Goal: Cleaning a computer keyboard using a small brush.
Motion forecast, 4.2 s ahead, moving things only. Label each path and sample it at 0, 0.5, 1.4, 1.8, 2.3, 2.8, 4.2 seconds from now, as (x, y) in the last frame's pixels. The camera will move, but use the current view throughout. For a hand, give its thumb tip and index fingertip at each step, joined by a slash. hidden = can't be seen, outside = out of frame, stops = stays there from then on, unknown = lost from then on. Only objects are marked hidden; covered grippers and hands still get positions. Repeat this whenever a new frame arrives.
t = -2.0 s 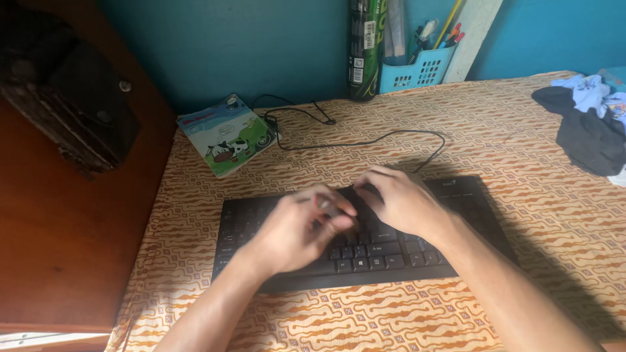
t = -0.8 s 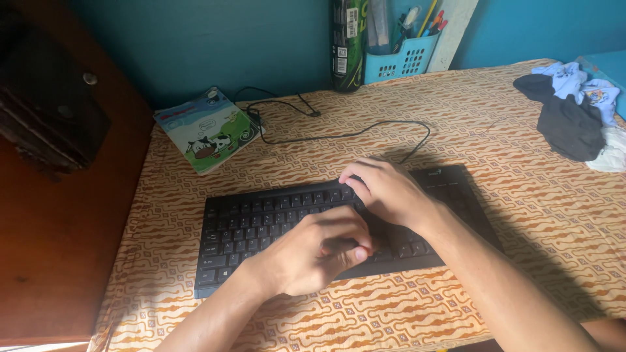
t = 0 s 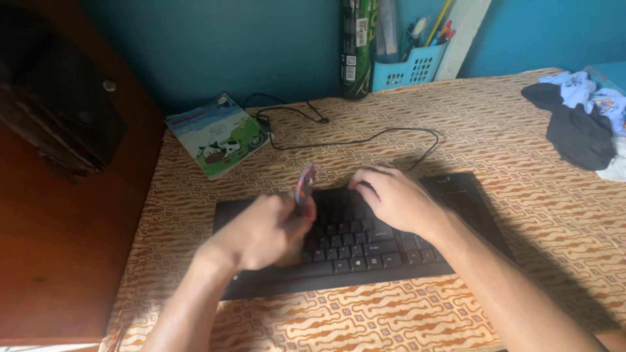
small gray and red paintbrush: (299, 210) (247, 197) (433, 185) (355, 153) (391, 179) (430, 154) (452, 189)
left hand: (307, 223)/(307, 222) (258, 190)/(252, 172) (333, 217)/(327, 195) (328, 218)/(325, 191) (321, 219)/(319, 194) (329, 215)/(323, 195) (326, 216)/(323, 193)
right hand: (358, 188)/(354, 185) (353, 179)/(352, 169) (398, 206)/(410, 190) (327, 175)/(341, 151) (381, 197)/(377, 187) (414, 183)/(403, 178) (447, 210)/(446, 206)

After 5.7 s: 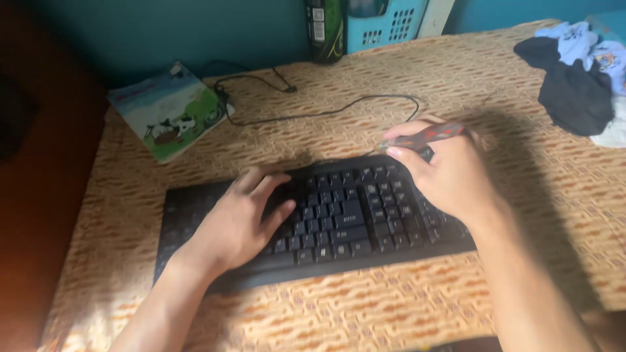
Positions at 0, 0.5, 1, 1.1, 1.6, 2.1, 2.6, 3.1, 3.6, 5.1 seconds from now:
small gray and red paintbrush: (416, 141) (454, 117) (462, 115) (470, 113) (442, 128) (411, 75) (513, 253) (305, 176) (275, 161) hidden
left hand: (290, 206)/(286, 179) (293, 209)/(289, 181) (286, 209)/(283, 180) (286, 209)/(283, 180) (284, 212)/(281, 183) (282, 208)/(281, 183) (285, 208)/(279, 181) (245, 191)/(242, 176) (258, 209)/(246, 179) (239, 170)/(246, 163)
right hand: (392, 155)/(387, 143) (432, 114)/(417, 119) (444, 118)/(438, 121) (454, 116)/(450, 114) (426, 128)/(415, 131) (372, 77)/(353, 82) (487, 242)/(472, 233) (290, 179)/(284, 184) (257, 172)/(255, 169) (285, 176)/(283, 173)

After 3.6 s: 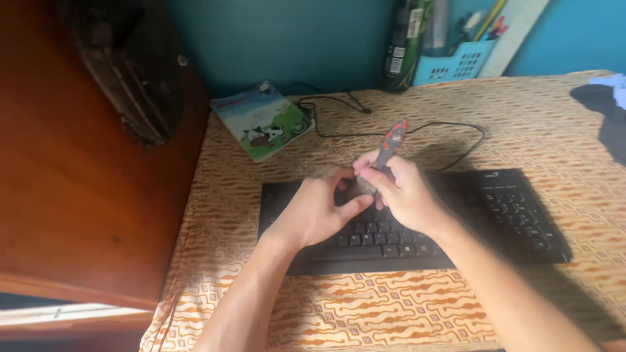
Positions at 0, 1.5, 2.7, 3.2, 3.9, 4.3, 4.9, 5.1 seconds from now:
small gray and red paintbrush: (379, 163) hidden (362, 192) (337, 190) (287, 196) (301, 186) (359, 184) (306, 164)
left hand: (369, 199)/(352, 176) (321, 173)/(329, 168) (373, 189)/(372, 182) (353, 185)/(353, 182) (303, 195)/(304, 197) (303, 186)/(294, 178) (370, 179)/(365, 175) (322, 156)/(303, 162)
right hand: (364, 170)/(360, 169) (378, 178)/(373, 176) (383, 186)/(376, 182) (378, 193)/(371, 179) (389, 189)/(383, 178) (384, 190)/(378, 173) (403, 184)/(394, 179) (402, 185)/(398, 181)

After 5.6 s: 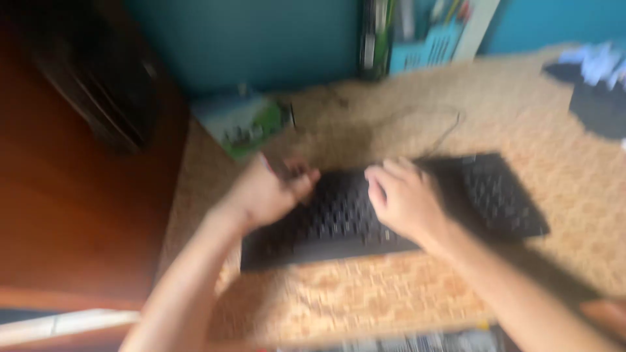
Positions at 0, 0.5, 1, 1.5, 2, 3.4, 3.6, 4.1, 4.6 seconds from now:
small gray and red paintbrush: (286, 175) (259, 177) (263, 181) (271, 190) (270, 194) (270, 188) (271, 191) (276, 192) (310, 196)
left hand: (315, 180)/(309, 183) (262, 187)/(259, 188) (297, 185)/(290, 185) (289, 186)/(275, 172) (296, 185)/(283, 171) (288, 189)/(281, 169) (288, 189)/(287, 179) (292, 191)/(290, 183) (322, 198)/(320, 183)
right hand: (374, 183)/(371, 179) (357, 199)/(353, 183) (366, 206)/(358, 185) (341, 266)/(338, 249) (349, 221)/(346, 206) (390, 181)/(379, 177) (418, 162)/(410, 153) (390, 202)/(388, 173) (382, 198)/(377, 175)

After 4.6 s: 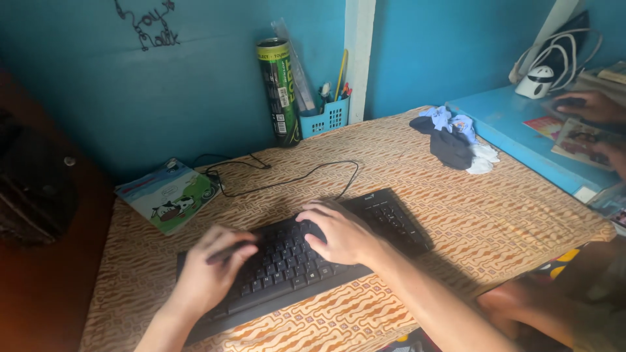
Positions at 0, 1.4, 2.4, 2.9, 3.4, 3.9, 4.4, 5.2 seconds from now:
small gray and red paintbrush: (237, 248) (312, 248) (310, 244) (311, 243) (309, 245) (313, 245) (309, 217) (314, 224)
left hand: (249, 248)/(246, 234) (314, 246)/(320, 234) (310, 258)/(324, 230) (315, 238)/(321, 226) (311, 243)/(321, 230) (313, 242)/(321, 229) (320, 227)/(312, 209) (329, 232)/(325, 227)
right hand: (308, 238)/(301, 218) (417, 229)/(397, 193) (408, 232)/(417, 175) (392, 236)/(391, 189) (377, 233)/(388, 215) (367, 247)/(399, 212) (379, 229)/(400, 224) (374, 263)/(373, 247)

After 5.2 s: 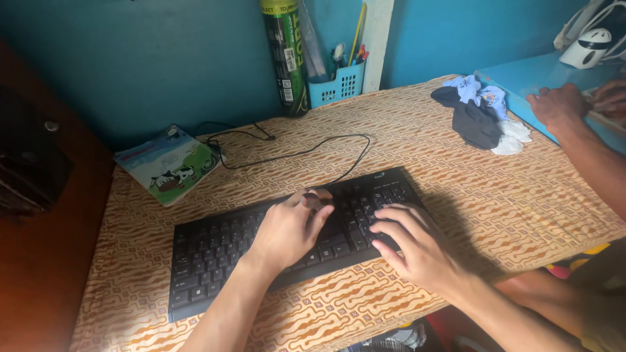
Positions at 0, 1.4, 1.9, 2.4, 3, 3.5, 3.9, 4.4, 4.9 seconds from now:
small gray and red paintbrush: (314, 202) (320, 207) (291, 192) (264, 190) (228, 199) (228, 208) (234, 214) (232, 213) (215, 206)
left hand: (330, 212)/(326, 206) (333, 214)/(331, 210) (296, 204)/(284, 194) (267, 211)/(261, 206) (239, 202)/(227, 180) (237, 202)/(236, 197) (240, 211)/(242, 203) (238, 208)/(241, 200) (215, 208)/(226, 192)
right hand: (376, 246)/(377, 229) (370, 257)/(370, 248) (337, 262)/(341, 231) (313, 265)/(316, 217) (316, 263)/(320, 208) (303, 273)/(301, 216) (293, 279)/(292, 218) (297, 275)/(296, 225) (290, 280)/(291, 230)

